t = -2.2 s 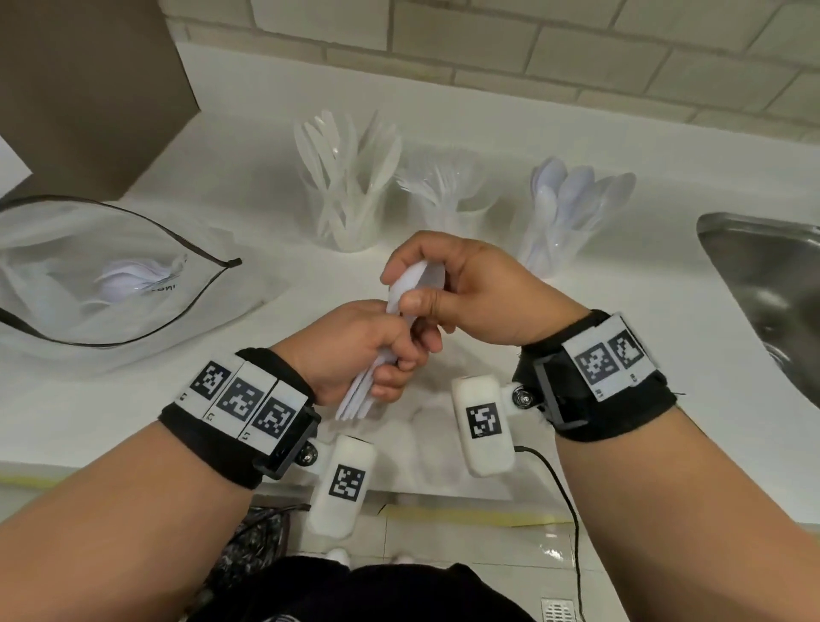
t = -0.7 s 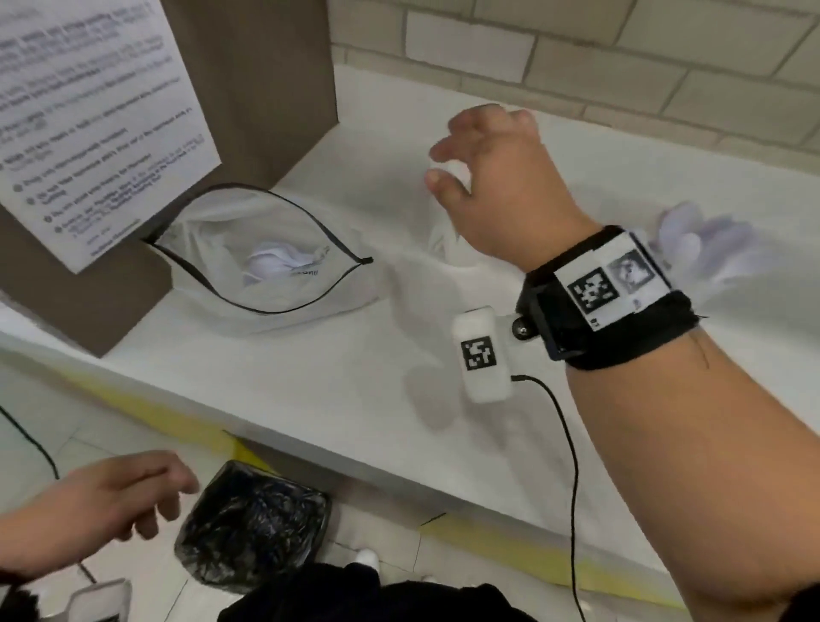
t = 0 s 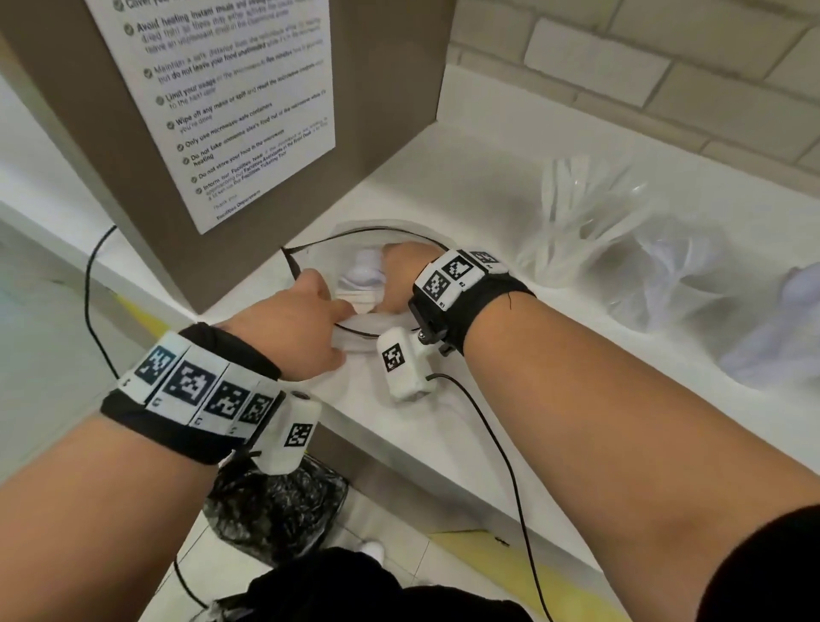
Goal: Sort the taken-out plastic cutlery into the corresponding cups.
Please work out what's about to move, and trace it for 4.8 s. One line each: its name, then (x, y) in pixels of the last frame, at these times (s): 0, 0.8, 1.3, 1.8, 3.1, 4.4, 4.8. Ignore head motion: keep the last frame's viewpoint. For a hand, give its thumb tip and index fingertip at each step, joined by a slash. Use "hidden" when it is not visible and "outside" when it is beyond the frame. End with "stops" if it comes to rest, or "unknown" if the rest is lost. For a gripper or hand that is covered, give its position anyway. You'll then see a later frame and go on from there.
translucent zip bag with dark rim: (352, 272) (375, 286) (380, 286) (376, 285) (374, 278) (367, 235) (367, 235)
bunch of mixed white plastic cutlery: (364, 276) (375, 289) (387, 290) (381, 277) (564, 175) (565, 226) (576, 214)
left hand: (344, 351)/(351, 310) (336, 324)/(358, 309) (329, 320)/(357, 288) (337, 289)/(356, 242) (404, 353)/(360, 338) (535, 278)/(573, 273) (515, 245)/(574, 263)
right hand: (363, 318)/(383, 284) (402, 315)/(403, 303) (403, 318)/(403, 305) (390, 315)/(388, 281) (510, 192)/(528, 167) (511, 262)/(537, 260) (522, 259)/(542, 249)

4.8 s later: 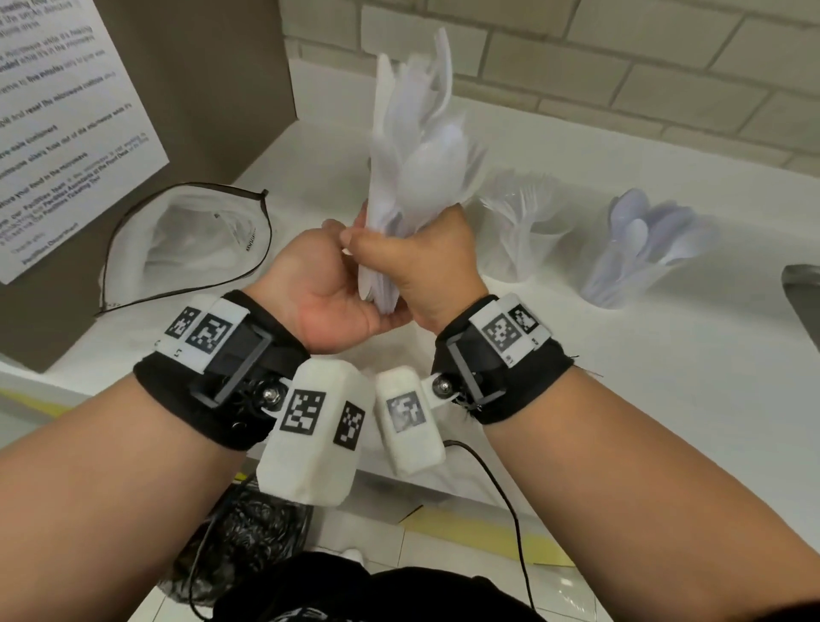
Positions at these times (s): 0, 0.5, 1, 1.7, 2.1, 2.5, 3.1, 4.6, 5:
bunch of mixed white plastic cutlery: (407, 186) (389, 232) (380, 242) (348, 221) (365, 247) (369, 247) (365, 248) (360, 246) (355, 251)
bunch of white plastic knives: hidden hidden hidden hidden hidden hidden (401, 196) (454, 191) (477, 162)
left hand: (354, 227)/(414, 232) (433, 262)/(440, 255) (422, 279)/(431, 267) (405, 249)/(397, 256) (413, 268)/(412, 242) (422, 286)/(413, 259) (411, 290)/(408, 262) (417, 271)/(397, 254) (404, 247)/(391, 257)
right hand: (347, 238)/(361, 224) (357, 310)/(358, 296) (357, 334)/(344, 313) (352, 320)/(365, 313) (358, 223)/(387, 218) (390, 208)/(398, 221) (389, 205)/(396, 205) (406, 182)/(425, 205) (453, 151)/(449, 159)

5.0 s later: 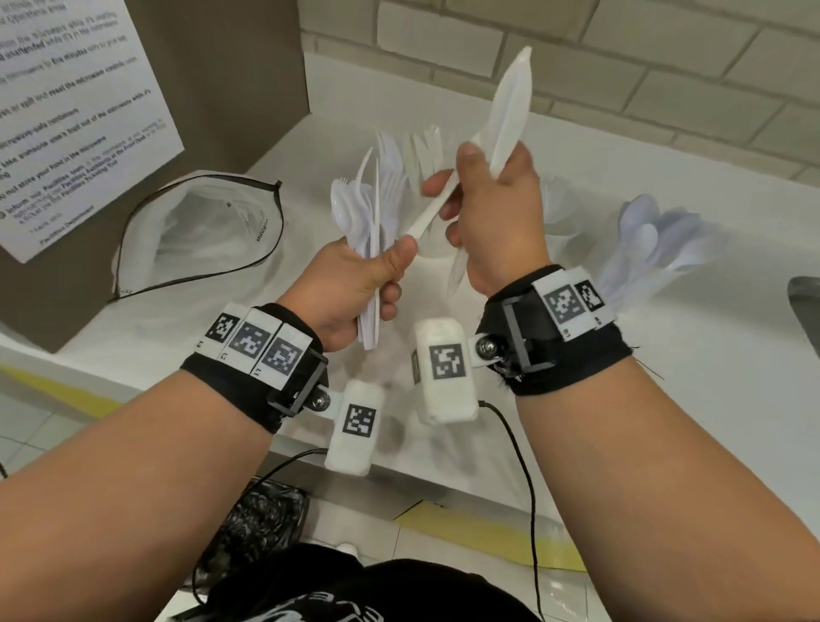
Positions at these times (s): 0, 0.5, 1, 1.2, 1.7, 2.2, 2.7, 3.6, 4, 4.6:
bunch of mixed white plastic cutlery: (369, 244) (380, 256) (368, 249) (369, 253) (357, 259) (360, 255) (373, 256) (352, 251) (342, 239) (358, 240)
bunch of white plastic knives: (493, 160) (441, 194) (508, 173) (492, 193) (462, 201) (455, 201) (453, 197) (538, 57) (493, 125) hidden
left hand: (418, 241)/(404, 251) (414, 234)/(420, 258) (400, 237)/(403, 263) (422, 263)/(413, 258) (387, 275)/(419, 265) (383, 280)/(413, 268) (365, 224)/(417, 256) (389, 263)/(374, 279) (378, 243)/(367, 255) (394, 244)/(384, 257)
right hand: (470, 148)/(466, 156) (385, 204)/(406, 222) (480, 154)/(464, 167) (462, 161)/(453, 177) (409, 226)/(413, 205) (404, 220)/(402, 194) (405, 212)/(418, 215) (532, 3)/outside (443, 115)/(470, 110) (433, 128)/(432, 150)

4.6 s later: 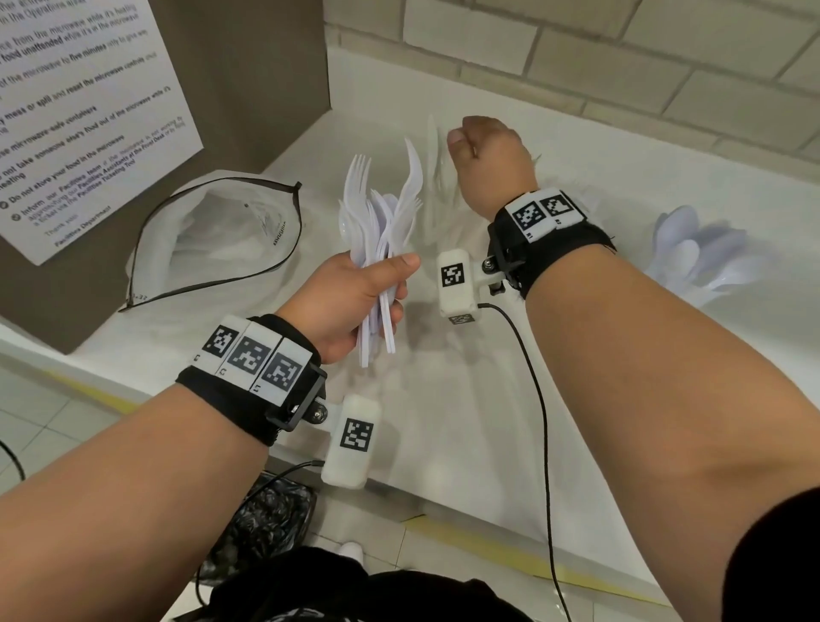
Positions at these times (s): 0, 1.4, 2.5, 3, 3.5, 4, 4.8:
bunch of mixed white plastic cutlery: (379, 250) (414, 284) (406, 267) (406, 272) (414, 283) (420, 293) (413, 272)
bunch of white plastic forks: hidden (546, 141) (473, 232) (509, 203) (486, 228) (520, 216) (480, 244)
left hand: (417, 256)/(405, 269) (454, 292)/(449, 307) (450, 265)/(442, 269) (448, 272)/(427, 298) (465, 303)/(433, 295) (472, 316)/(449, 317) (455, 285)/(436, 258)
right hand: (461, 131)/(458, 154) (600, 62)/(574, 65) (415, 228)/(441, 235) (493, 159)/(506, 153) (437, 231)/(448, 225) (466, 201)/(467, 209) (426, 243)/(441, 247)

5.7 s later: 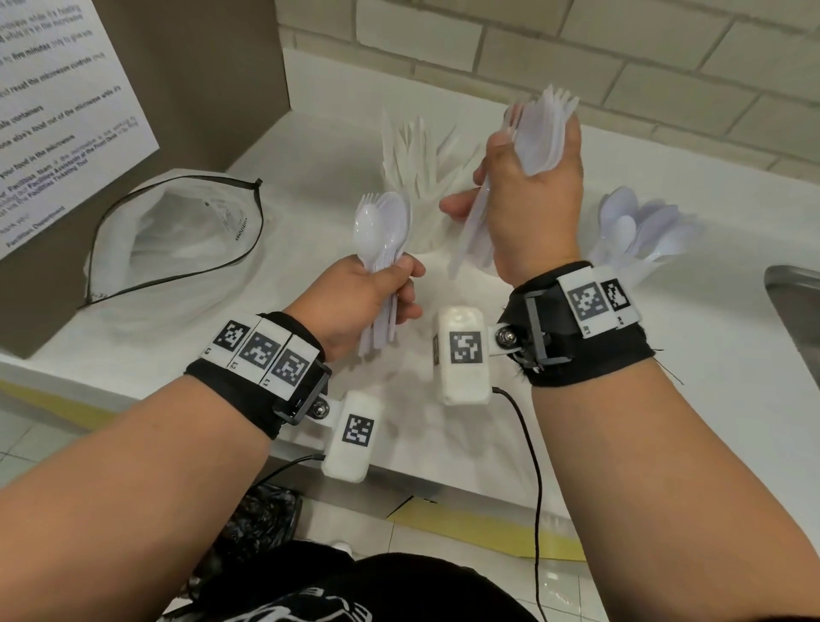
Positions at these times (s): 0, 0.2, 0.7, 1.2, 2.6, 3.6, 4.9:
bunch of mixed white plastic cutlery: (382, 263) (393, 262) (408, 284) (420, 284) (417, 292) (422, 277) (454, 282)
bunch of white plastic forks: (519, 167) (497, 185) (468, 222) (478, 227) (663, 105) hidden hidden
left hand: (408, 259)/(420, 276) (419, 267)/(427, 288) (430, 302)/(436, 328) (435, 307)/(437, 328) (445, 298)/(436, 316) (459, 266)/(440, 305) (477, 312)/(483, 303)
right hand: (500, 141)/(520, 112) (437, 186)/(461, 153) (424, 231)/(425, 235) (429, 237)/(443, 241) (620, 77)/(633, 67) (552, 119)/(539, 128) (425, 267)/(453, 230)

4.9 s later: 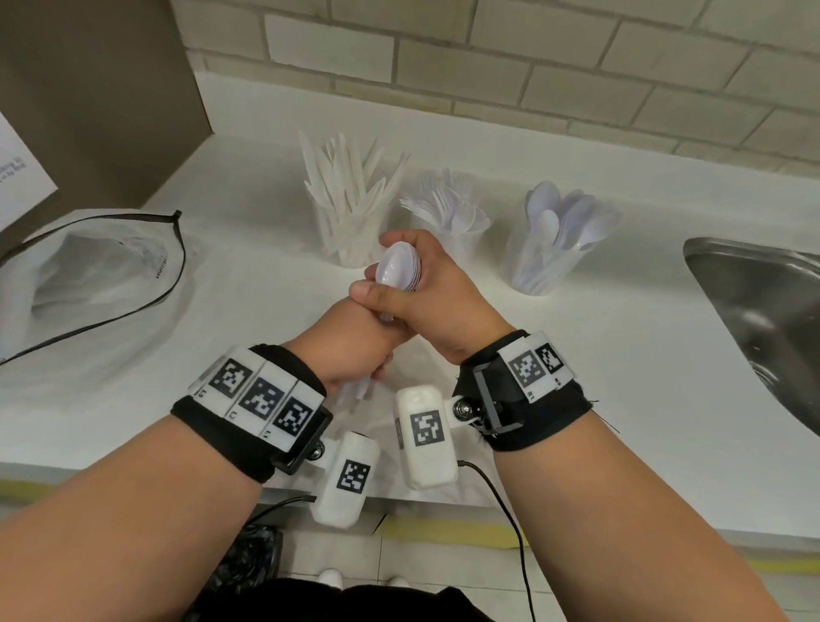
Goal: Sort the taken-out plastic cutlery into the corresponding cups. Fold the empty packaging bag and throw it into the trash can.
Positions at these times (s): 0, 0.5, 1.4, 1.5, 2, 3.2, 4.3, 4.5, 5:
translucent zip bag with dark rim: (87, 285) (87, 285) (87, 285) (87, 285) (87, 285) (321, 311) (357, 329) (391, 326) (362, 321)
bunch of mixed white plastic cutlery: (388, 295) (425, 286) hidden hidden hidden hidden hidden hidden hidden
left hand: (416, 321)/(420, 313) (438, 338)/(424, 350) unknown
right hand: (355, 285)/(381, 244) (431, 275)/(429, 233) unknown

